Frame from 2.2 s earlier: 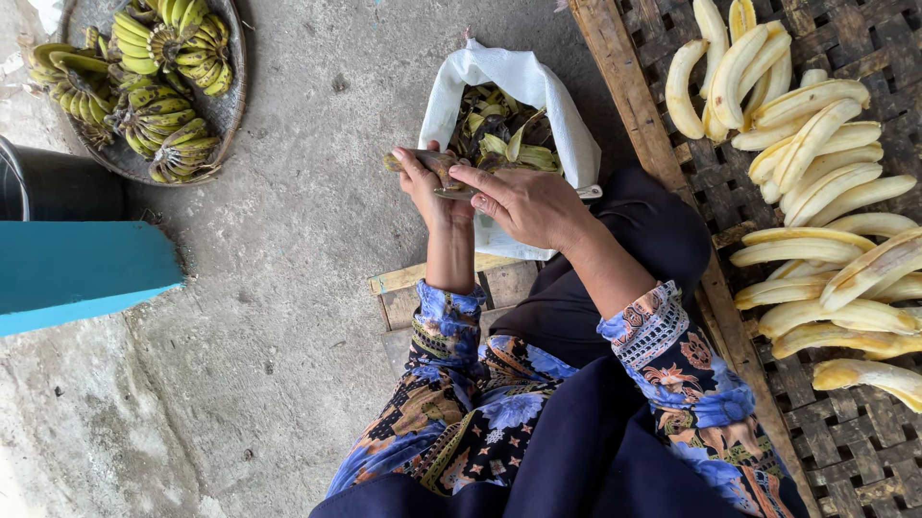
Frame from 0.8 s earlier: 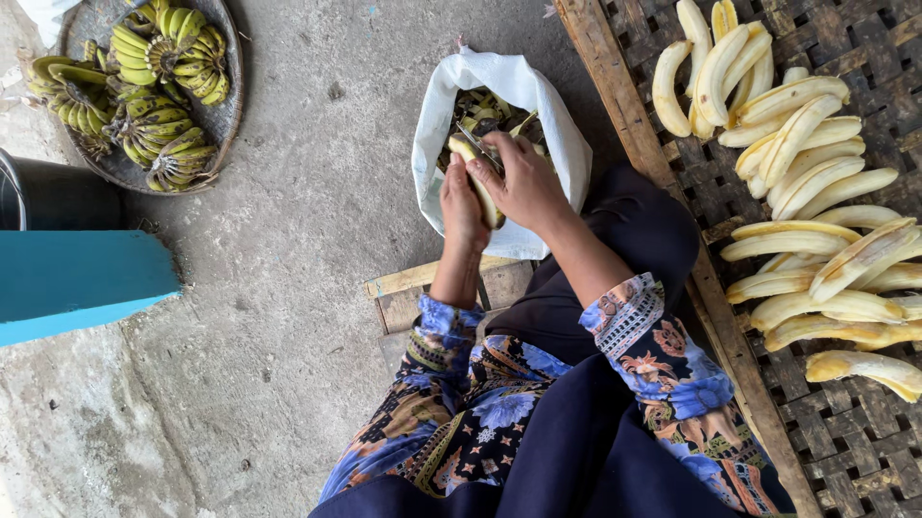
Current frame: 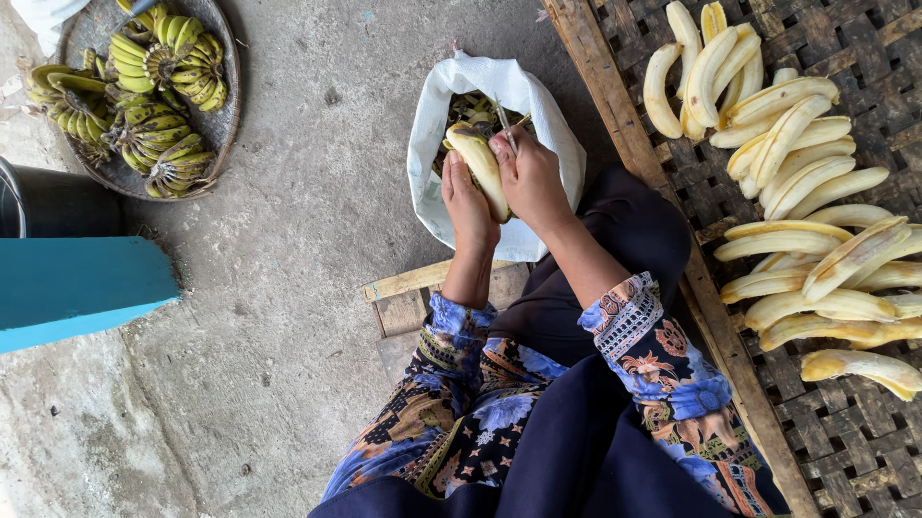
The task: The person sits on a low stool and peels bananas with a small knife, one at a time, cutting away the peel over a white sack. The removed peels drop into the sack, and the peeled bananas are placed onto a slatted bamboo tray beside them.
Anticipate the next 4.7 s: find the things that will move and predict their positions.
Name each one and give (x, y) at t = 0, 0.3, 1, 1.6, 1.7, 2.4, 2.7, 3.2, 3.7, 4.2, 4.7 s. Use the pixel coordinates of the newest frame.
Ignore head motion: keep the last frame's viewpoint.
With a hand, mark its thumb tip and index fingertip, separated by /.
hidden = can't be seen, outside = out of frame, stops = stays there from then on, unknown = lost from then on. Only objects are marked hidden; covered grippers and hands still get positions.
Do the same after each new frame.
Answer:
small knife: (507, 132) (519, 131) (521, 132) (473, 195) (471, 197) (478, 201) (476, 191) (497, 181) (521, 173) (515, 120) outside
banana: (480, 171) (485, 185) (454, 187) (428, 152) (428, 154) (434, 159) (445, 165) (464, 182) (465, 200) (462, 180) (754, 190)
left hand: (453, 157)/(468, 141) (467, 156)/(475, 140) (424, 159)/(442, 138) (376, 126)/(383, 111) (377, 131)/(384, 117) (383, 134)/(398, 119) (401, 124)/(421, 111) (434, 129)/(460, 121) (451, 142)/(473, 135) (426, 110)/(474, 93) (767, 108)/(768, 98)
right hand: (495, 143)/(499, 143) (495, 141)/(495, 146) (514, 123)/(508, 119) (486, 192)/(461, 167) (482, 197)/(460, 167) (481, 198)/(466, 168) (481, 201)/(471, 168) (489, 190)/(482, 156) (494, 176)/(487, 144) (494, 127)/(486, 87) outside

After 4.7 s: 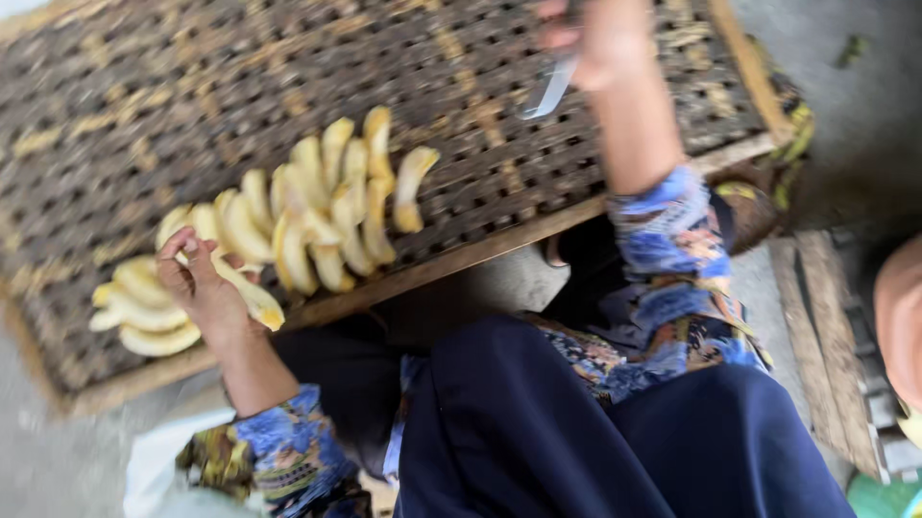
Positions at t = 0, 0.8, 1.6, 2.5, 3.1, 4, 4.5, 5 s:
small knife: (562, 69) hidden (676, 274) hidden hidden (741, 242) (684, 207) (615, 166)
banana: (238, 285) (283, 219) stops
bunch of dark bananas: hidden (778, 119) (778, 119) (729, 192) (710, 217) (712, 252) (653, 211) (582, 162)
round brown woven tray: hidden (800, 102) (793, 122) (737, 195) stops
left hand: (196, 245)/(192, 239) (208, 232)/(195, 224) (175, 195)/(163, 186) (216, 184)/(207, 176) (230, 208)/(223, 201) (211, 205)/(207, 197) (138, 434)/(134, 428) (155, 445)/(153, 437)
right hand: outside (649, 246)/(672, 240) (662, 259)/(667, 248) (729, 203)/(742, 205) (705, 186)/(734, 181) (721, 254)/(749, 227) unknown

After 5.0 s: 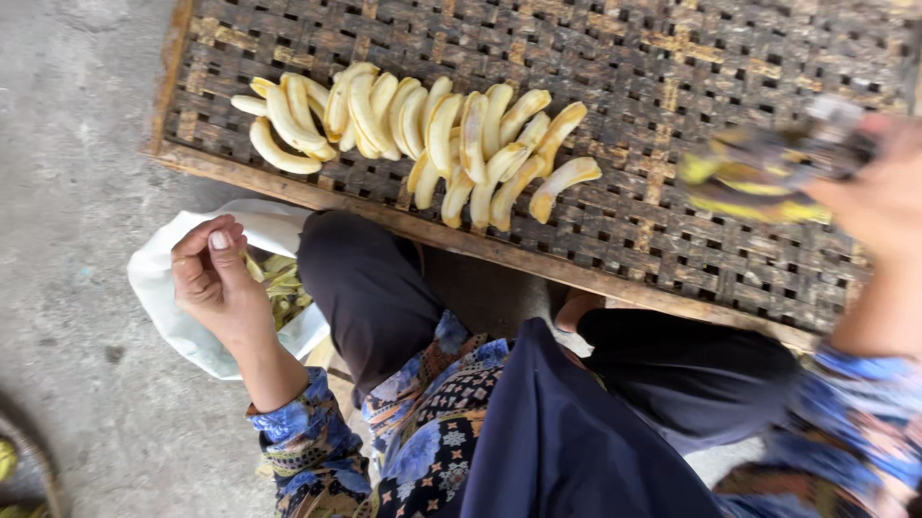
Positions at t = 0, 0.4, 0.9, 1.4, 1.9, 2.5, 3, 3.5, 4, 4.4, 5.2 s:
small knife: (710, 290) (687, 219) (694, 243) (676, 237) (663, 227) (759, 198) (211, 290) (171, 284) (187, 293) (187, 297) hidden
bunch of dark bananas: (687, 266) (668, 188) (658, 200) (661, 196) (663, 189) stops
banana: hidden (620, 202) (602, 193) (617, 211) (604, 252) (241, 247) (178, 336) (191, 301) (195, 296) (209, 298) (209, 318)
mottled green-yellow banana: hidden (724, 162) (755, 219) stops
left hand: (223, 230)/(224, 223) (506, 222)/(504, 206) (618, 215)/(569, 185) (633, 233)/(609, 192) (611, 261)/(596, 237) (191, 245)/(206, 223) (174, 318)/(133, 328) (192, 287)/(153, 288) (204, 288)/(162, 277) (216, 289)/(177, 280) (223, 310)/(185, 305)

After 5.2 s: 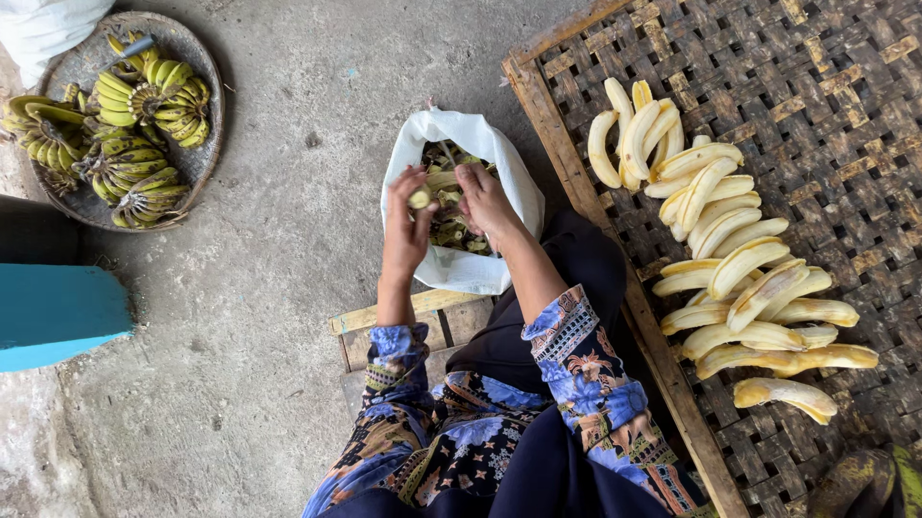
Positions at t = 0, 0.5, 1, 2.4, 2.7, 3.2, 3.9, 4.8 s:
small knife: hidden hidden (441, 166) (473, 160) (455, 170) (457, 173) (459, 176) (447, 174)
banana: (419, 199) (346, 199) (427, 203) (435, 202) (431, 196) (437, 187) (433, 185) (415, 201)
left hand: (431, 202)/(418, 176) (316, 190)/(307, 177) (401, 181)/(417, 164) (409, 179)/(430, 155) (400, 177)/(414, 152) (436, 177)/(418, 155) (424, 160)/(431, 151) (381, 170)/(395, 151)
right hand: (457, 162)/(449, 178) (438, 172)/(456, 176) (434, 179)/(448, 181) (446, 154)/(445, 169) (434, 163)/(444, 168) (445, 156)/(461, 156) (447, 189)/(460, 171) (446, 188)/(458, 166)

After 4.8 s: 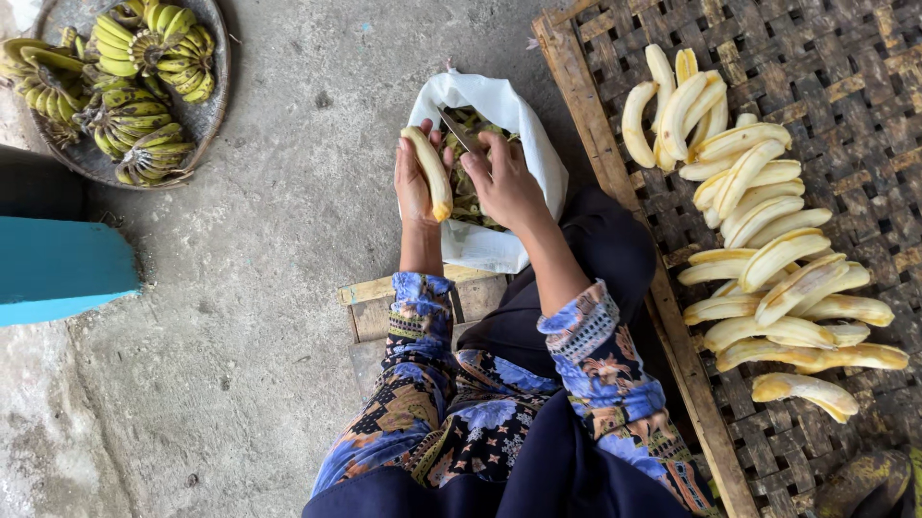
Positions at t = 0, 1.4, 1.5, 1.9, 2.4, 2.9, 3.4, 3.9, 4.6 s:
small knife: (467, 144) (456, 187) (456, 184) (467, 176) (469, 169) (500, 139) outside outside outside
bunch of dark bananas: (869, 485) (869, 485) (869, 485) (869, 485) (869, 485) (869, 485) (869, 485) (869, 485) (884, 507)
banana: (431, 171) (433, 149) (438, 155) (451, 179) (450, 199) (439, 197) (690, 275) (785, 281) (812, 311)
banana: outside outside outside outside outside outside (896, 497) (876, 488) outside
left hand: (396, 136)/(411, 116) (389, 121)/(400, 100) (395, 121)/(409, 101) (423, 132)/(443, 121) (441, 152)/(458, 140) (427, 151)/(457, 135) (732, 235)/(742, 201) (797, 311)/(865, 289) (798, 347)/(824, 324)
right hand: (465, 158)/(478, 136) (462, 190)/(457, 153) (464, 189)/(459, 153) (471, 191)/(467, 152) (475, 187)/(476, 152) (493, 159)/(487, 113) outside (854, 497)/(862, 517) outside

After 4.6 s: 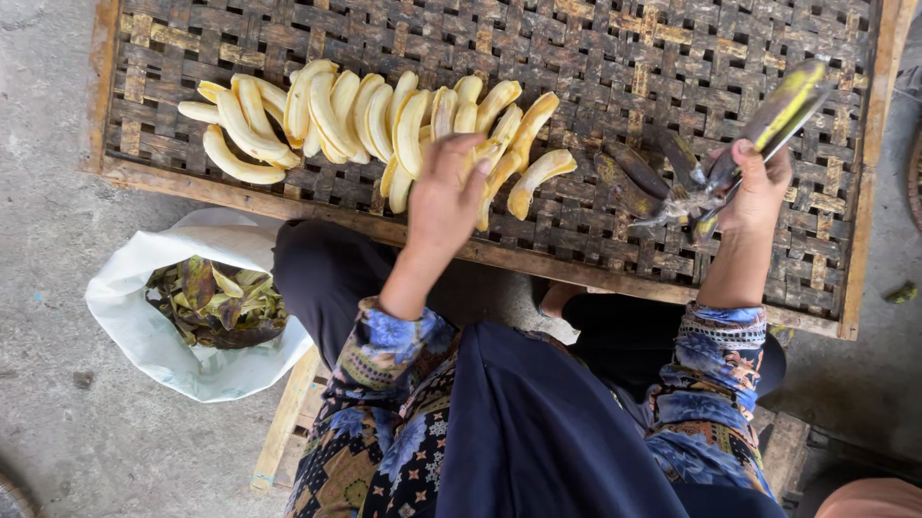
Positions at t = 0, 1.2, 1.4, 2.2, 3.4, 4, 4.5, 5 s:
small knife: (771, 148) (817, 218) (793, 208) (180, 298) hidden (208, 314) (177, 313) (182, 285)
bunch of dark bananas: (655, 180) (648, 187) (658, 185) (625, 208) stops
banana: (766, 127) (837, 188) (780, 177) (161, 298) (168, 349) (186, 382) (216, 331) (215, 331)
left hand: (493, 167)/(483, 139) (685, 246)/(674, 205) (669, 206)/(665, 170) (187, 296)/(114, 282) (186, 338)/(134, 351) (129, 421)/(125, 381) (175, 350)/(175, 309) (162, 352)/(172, 310)
right hand: (735, 149)/(752, 132) (844, 184)/(806, 190) (790, 211)/(776, 178) (207, 295)/(165, 252) (180, 274)/(206, 276) (197, 321)/(217, 295) (183, 323)/(201, 311) (181, 309)/(195, 304)

